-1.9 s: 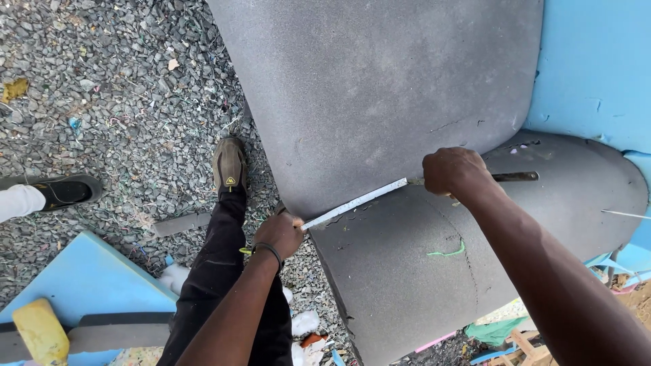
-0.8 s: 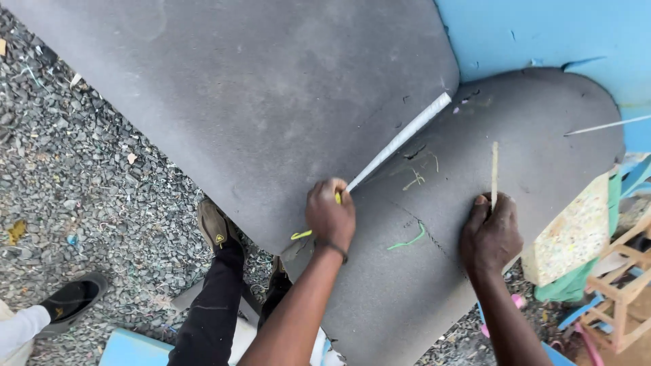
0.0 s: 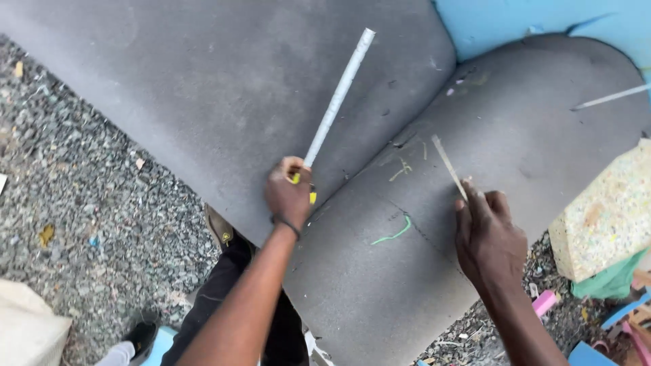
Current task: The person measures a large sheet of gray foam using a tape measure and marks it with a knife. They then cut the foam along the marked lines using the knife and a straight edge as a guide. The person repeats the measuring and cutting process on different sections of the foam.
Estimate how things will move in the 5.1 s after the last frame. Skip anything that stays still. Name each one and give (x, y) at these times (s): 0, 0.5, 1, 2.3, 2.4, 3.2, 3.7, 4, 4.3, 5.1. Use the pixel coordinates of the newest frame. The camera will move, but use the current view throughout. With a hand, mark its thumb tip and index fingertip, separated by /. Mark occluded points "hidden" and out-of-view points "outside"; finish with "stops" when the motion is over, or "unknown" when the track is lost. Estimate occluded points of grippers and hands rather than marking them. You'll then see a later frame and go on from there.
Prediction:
yellow tape measure: (327, 122) (275, 121) (275, 122) (347, 131) (358, 128) (333, 110) (336, 108) (338, 110) (337, 111) (344, 110)
thin hacksaw blade knife: (467, 198) (383, 194) (378, 192) (455, 169) (463, 168) (405, 191) (399, 193) (393, 184) (396, 188) (405, 194)
left hand: (305, 169)/(304, 167) (254, 163)/(251, 162) (254, 165)/(252, 162) (312, 173)/(310, 170) (325, 169)/(323, 166) (320, 158)/(317, 156) stops
right hand: (454, 202)/(458, 189) (381, 200)/(365, 188) (385, 201)/(368, 191) (450, 177)/(458, 174) (457, 172)/(464, 168) (394, 189)/(386, 189) (387, 187)/(381, 190) (383, 178)/(376, 176) (384, 183)/(380, 182) (393, 193)/(387, 190)

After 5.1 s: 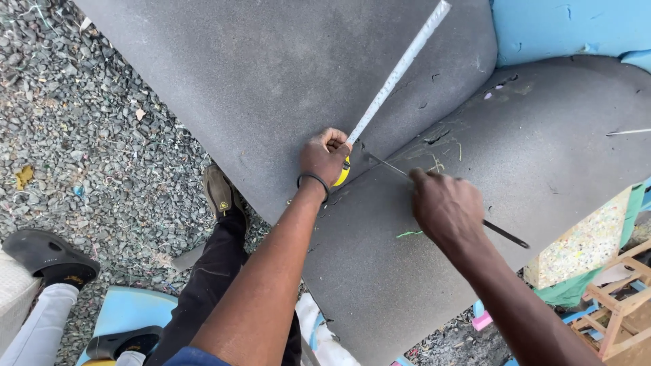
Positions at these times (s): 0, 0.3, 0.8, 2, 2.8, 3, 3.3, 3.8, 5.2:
yellow tape measure: (380, 98) (389, 118) (390, 109) (391, 115) (392, 115) (392, 115) (386, 110) (387, 110) (437, 80)
thin hacksaw blade knife: (437, 194) (473, 188) (477, 188) (542, 107) (545, 106) (561, 115) (540, 96) (544, 94) (465, 195)
left hand: (350, 146)/(347, 142) (352, 150)/(352, 148) (351, 145)/(353, 144) (349, 147)/(352, 146) (349, 148)/(352, 146) (350, 149)/(353, 146) (352, 147)/(353, 144) (353, 147)/(354, 144) (392, 109)/(402, 108)
right hand: (426, 192)/(417, 188) (470, 192)/(471, 185) (472, 185)/(475, 178) (526, 95)/(517, 90) (525, 92)/(515, 90) (540, 110)/(532, 113) (525, 80)/(514, 80) (527, 85)/(515, 82) (461, 195)/(469, 187)

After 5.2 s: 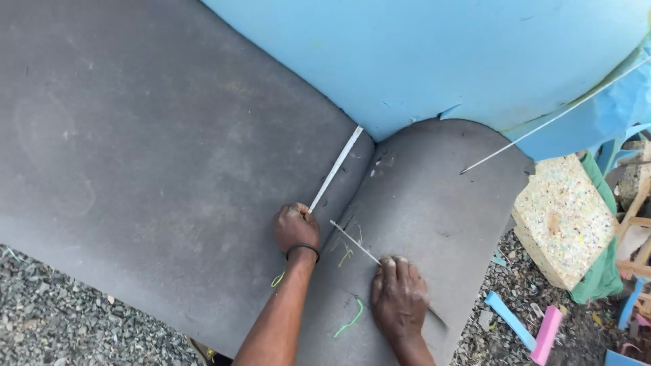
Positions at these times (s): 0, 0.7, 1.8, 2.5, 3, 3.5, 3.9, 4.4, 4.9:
yellow tape measure: (327, 183) (334, 176) (335, 175) (332, 172) (122, 118) outside outside outside outside
thin hacksaw blade knife: (384, 268) (382, 267) (386, 274) (383, 267) (259, 234) (141, 203) (125, 176) (133, 178) (139, 182)
left hand: (303, 218)/(310, 214) (312, 209)/(316, 206) (315, 203)/(314, 201) (312, 201)/(312, 199) (98, 157)/(95, 156) outside outside outside outside

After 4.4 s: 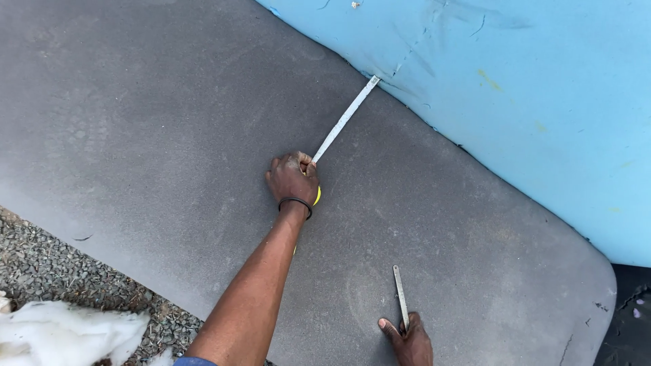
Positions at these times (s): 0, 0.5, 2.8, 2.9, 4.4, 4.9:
yellow tape measure: (334, 133) (307, 118) (309, 124) (309, 125) (308, 117) (308, 117)
left hand: (311, 166)/(311, 165) (281, 156)/(285, 154) (287, 157)/(285, 158) (287, 158)/(287, 156) (288, 150)/(287, 149) (286, 150)/(286, 150)

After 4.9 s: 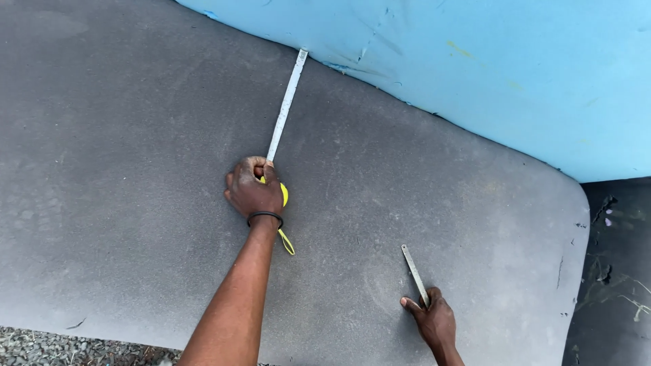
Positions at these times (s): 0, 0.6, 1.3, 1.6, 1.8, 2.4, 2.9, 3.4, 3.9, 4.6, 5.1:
yellow tape measure: (280, 126) (281, 126) (257, 121) (256, 116) (258, 117) (257, 118) (257, 116) (257, 117) (257, 118) (251, 116) (224, 209)
thin hacksaw blade knife: (424, 296) (409, 290) (374, 225) (366, 208) (351, 176) (351, 121) (348, 118) (346, 118) (347, 117) (356, 119) (351, 116)
left hand: (267, 167)/(266, 167) (270, 167)/(269, 166) (244, 165)/(245, 162) (248, 160)/(244, 160) (248, 161)/(243, 160) (249, 159)/(243, 160) (248, 161)/(244, 160) (248, 160)/(244, 160) (248, 160)/(243, 160) (241, 160)/(238, 161) (209, 254)/(209, 255)
right hand: (404, 298)/(424, 303) (397, 294)/(409, 295) (369, 225)/(370, 225) (356, 207)/(361, 204) (344, 172)/(346, 169) (331, 119)/(322, 119) (330, 118)/(321, 118) (325, 118)/(319, 119) (327, 113)/(321, 118) (337, 118)/(325, 119) (327, 111)/(322, 116)

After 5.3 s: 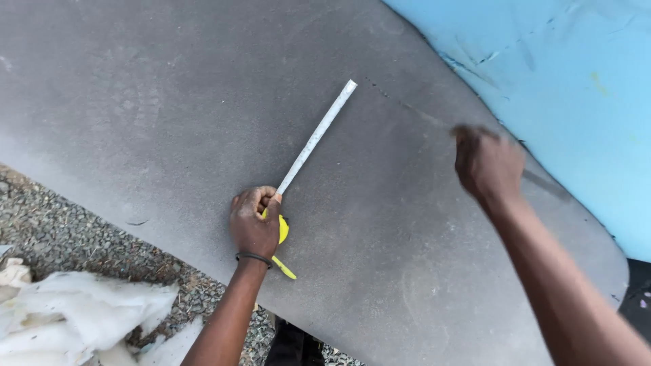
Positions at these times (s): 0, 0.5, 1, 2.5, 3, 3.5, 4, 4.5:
yellow tape measure: (302, 158) (301, 160) (330, 148) (322, 150) stops
thin hacksaw blade knife: (482, 149) (414, 286) (412, 283) (413, 282) (397, 228) (391, 241) (385, 248) (389, 240)
left hand: (277, 195)/(275, 196) (275, 196)/(273, 198) (300, 186)/(301, 186) (295, 186)/(295, 187) (297, 185)/(295, 188) stops
right hand: (456, 142)/(456, 141) (393, 287)/(409, 299) (392, 285)/(407, 292) (409, 282)/(406, 287) (378, 221)/(363, 202) (371, 232)/(354, 216) (373, 244)/(356, 218) (374, 229)/(356, 213)

